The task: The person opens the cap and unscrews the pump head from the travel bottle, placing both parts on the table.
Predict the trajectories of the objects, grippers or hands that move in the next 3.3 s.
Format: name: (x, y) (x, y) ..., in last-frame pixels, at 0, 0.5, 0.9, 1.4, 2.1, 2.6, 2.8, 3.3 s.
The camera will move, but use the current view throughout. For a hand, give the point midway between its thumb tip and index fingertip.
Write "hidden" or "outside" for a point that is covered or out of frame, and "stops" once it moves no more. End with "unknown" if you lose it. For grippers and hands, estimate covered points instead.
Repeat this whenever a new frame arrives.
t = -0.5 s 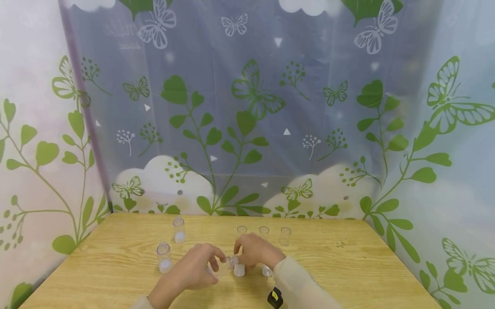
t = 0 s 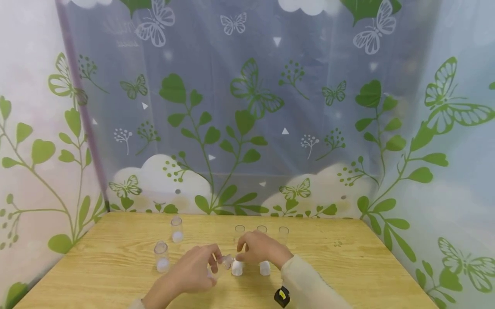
clear travel bottle: (224, 261) (194, 273) (163, 279) (150, 286) (146, 286) stops
left hand: (219, 267) (194, 275) (167, 278) (155, 281) (152, 283) (153, 283) (159, 279) (162, 242)
right hand: (238, 251) (243, 250) (245, 250) (246, 250) (248, 250) (252, 247) (253, 246) (266, 234)

